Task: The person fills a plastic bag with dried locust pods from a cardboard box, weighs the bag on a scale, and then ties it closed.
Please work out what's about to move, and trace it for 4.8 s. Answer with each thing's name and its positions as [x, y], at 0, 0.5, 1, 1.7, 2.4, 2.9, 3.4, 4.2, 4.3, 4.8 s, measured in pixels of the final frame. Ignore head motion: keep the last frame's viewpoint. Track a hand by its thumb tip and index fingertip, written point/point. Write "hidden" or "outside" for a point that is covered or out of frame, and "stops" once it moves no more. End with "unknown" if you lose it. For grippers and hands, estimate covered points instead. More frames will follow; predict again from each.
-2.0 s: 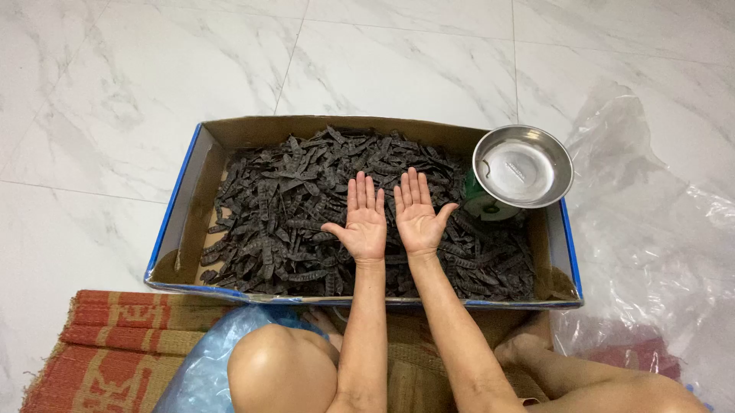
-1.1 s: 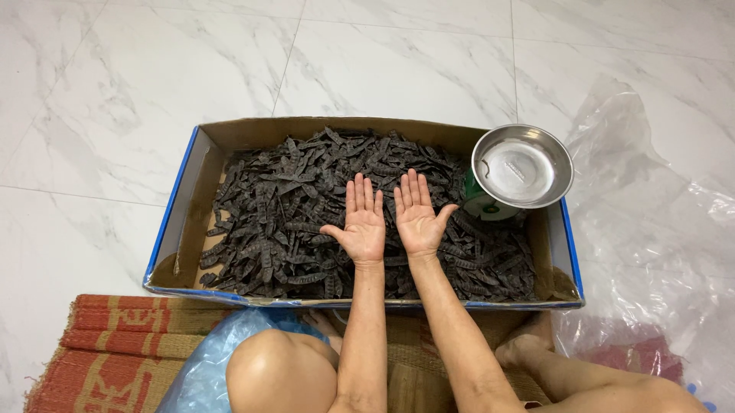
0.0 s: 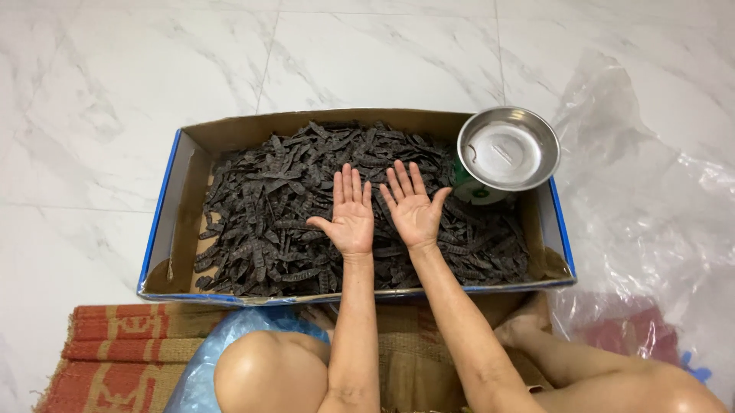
clear plastic bag with handles: hidden hidden hidden hidden hidden hidden [274, 374] [246, 361] [243, 356] [217, 257]
large blue plastic bag: [207, 365] [207, 365] [207, 365] [207, 365] [222, 341] [202, 343] [189, 329] stops
left hand: [304, 221]/[340, 172] [340, 239]/[332, 215] [300, 389]/[295, 366] [225, 272]/[216, 269] [290, 319]/[293, 308] [237, 286]/[243, 300] [267, 368]/[263, 355] [235, 338]/[232, 333] [225, 325]/[222, 324] [153, 228]/[158, 230]
right hand: [451, 186]/[410, 163] [363, 265]/[365, 248] [372, 274]/[372, 275] [398, 274]/[397, 254] [452, 238]/[453, 214] [427, 201]/[424, 176] [398, 180]/[388, 155] [381, 194]/[370, 162] [382, 196]/[371, 164] [352, 191]/[350, 164]

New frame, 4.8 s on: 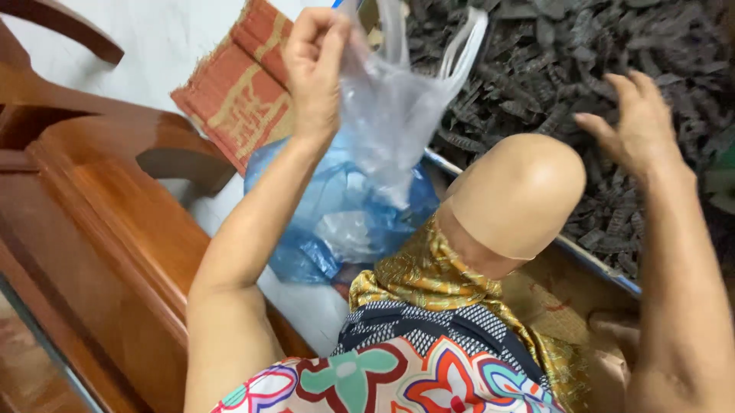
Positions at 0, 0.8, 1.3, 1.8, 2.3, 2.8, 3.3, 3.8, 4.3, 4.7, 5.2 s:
clear plastic bag with handles: [393, 115] [641, 73] [604, 124] outside outside outside outside outside [720, 77] [635, 32] [623, 32]
handful of dark dried pods: hidden hidden hidden hidden hidden hidden hidden hidden hidden [617, 179] [548, 137]
left hand: [345, 25]/[348, 33] [634, 31]/[668, 29] [664, 22]/[670, 23] [698, 105]/[733, 95] outside outside outside outside [672, 19]/outside outside [568, 1]/outside
right hand: [580, 117]/[612, 76] [668, 94]/[674, 85] [580, 161]/[586, 160] [715, 202]/outside outside outside outside outside [625, 181]/[639, 179] [609, 181]/[620, 172] [526, 145]/[544, 149]

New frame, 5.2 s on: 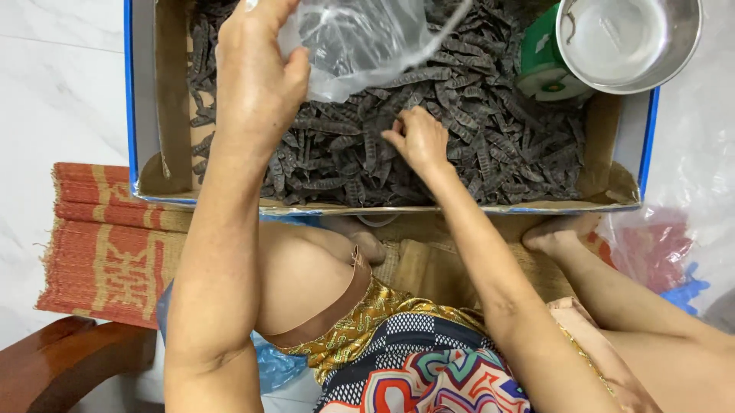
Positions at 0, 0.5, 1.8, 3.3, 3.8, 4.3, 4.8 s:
clear plastic bag with handles: [362, 48] [408, 50] [429, 58] [400, 88] [413, 79] [415, 88] [413, 94]
handful of dark dried pods: [396, 117] [417, 125] [414, 137] hidden hidden hidden hidden
left hand: [297, 48]/outside [335, 35]/[335, 9] [360, 43]/outside [349, 101]/[368, 28] [359, 76]/[372, 31] [368, 87]/[378, 42] [367, 93]/[381, 50]
right hand: [383, 135]/[400, 128] [417, 143]/[427, 122] [418, 149]/[429, 129] [470, 122]/[472, 118] [456, 135]/[459, 132] [421, 169]/[434, 151] [496, 161]/[515, 146]

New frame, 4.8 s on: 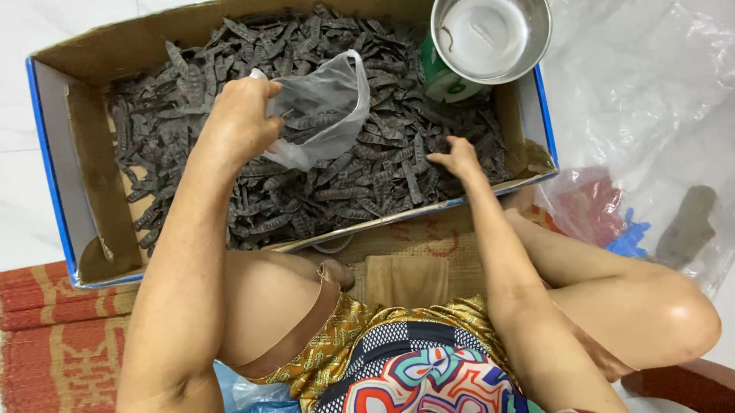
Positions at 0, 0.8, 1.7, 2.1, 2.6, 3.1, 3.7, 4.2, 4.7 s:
clear plastic bag with handles: [318, 115] [317, 113] [320, 115] [310, 134] [328, 149] [332, 132] [336, 137] [340, 138] [345, 140]
handful of dark dried pods: hidden [445, 124] [436, 133] [336, 49] [318, 140] hidden hidden hidden hidden
handful of dark dried pods: hidden hidden hidden hidden hidden hidden [424, 130] [407, 121] [476, 90]
left hand: [276, 124]/[278, 84] [275, 125]/[276, 84] [282, 137]/[276, 80] [288, 152]/[274, 91] [271, 149]/[307, 111] [263, 145]/[281, 119] [272, 146]/[286, 122] [274, 147]/[291, 120] [282, 144]/[296, 118]
right hand: [431, 157]/[445, 140] [428, 133]/[434, 129] [418, 144]/[425, 137] [298, 70]/[308, 49] [340, 160]/[320, 133] [420, 121]/[420, 111] [416, 140]/[419, 128] [392, 138]/[397, 122] [458, 106]/[457, 99]

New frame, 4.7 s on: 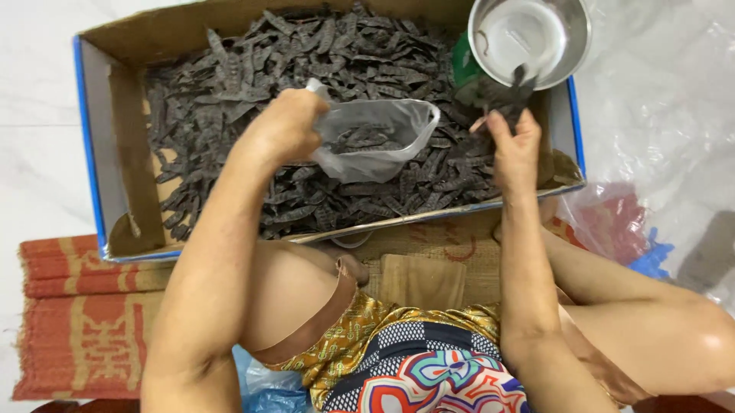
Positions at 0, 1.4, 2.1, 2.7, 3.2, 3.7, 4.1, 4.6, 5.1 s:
clear plastic bag with handles: [372, 140] [383, 155] [383, 164] [401, 166] [419, 178] [404, 163] [402, 159] [385, 169] [392, 189]
handful of dark dried pods: hidden hidden hidden hidden hidden [475, 149] [488, 141] [405, 138] [373, 188]
left hand: [310, 139]/[326, 115] [335, 135]/[348, 122] [345, 166]/[336, 120] [367, 130]/[360, 146] [405, 154]/[417, 147] [381, 157]/[362, 119] [376, 153]/[359, 114] [367, 157]/[351, 117] [359, 154]/[344, 117]
right hand: [487, 114]/[487, 107] [455, 170]/[468, 172] [456, 190]/[452, 173] [479, 179]/[477, 164] [473, 181]/[475, 161] [468, 166]/[475, 151] [483, 152]/[492, 142] [394, 143]/[395, 130] [361, 166]/[357, 145]

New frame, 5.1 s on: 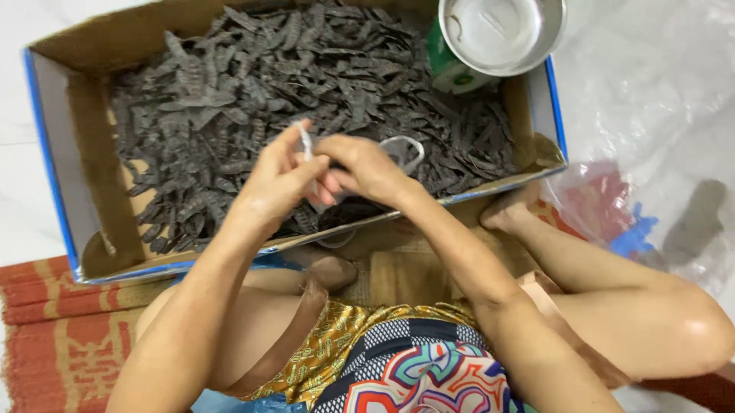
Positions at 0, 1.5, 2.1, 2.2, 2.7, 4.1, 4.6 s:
clear plastic bag with handles: [362, 193] [358, 165] [359, 161] [360, 163] [360, 167] [349, 168] [330, 115]
handful of dark dried pods: hidden [445, 158] [436, 142] [435, 147] [462, 71] hidden hidden
left hand: [323, 159]/[307, 119] [330, 153]/[305, 113] [327, 153]/[304, 113] [326, 153]/[304, 111] [320, 148]/[297, 109] [306, 133]/[284, 98] [295, 101]/[263, 39]
right hand: [328, 170]/[322, 149] [435, 173]/[448, 163] [428, 157]/[444, 138] [431, 156]/[444, 140] [446, 95]/[450, 80] [400, 182]/[396, 162] [397, 154]/[396, 137]

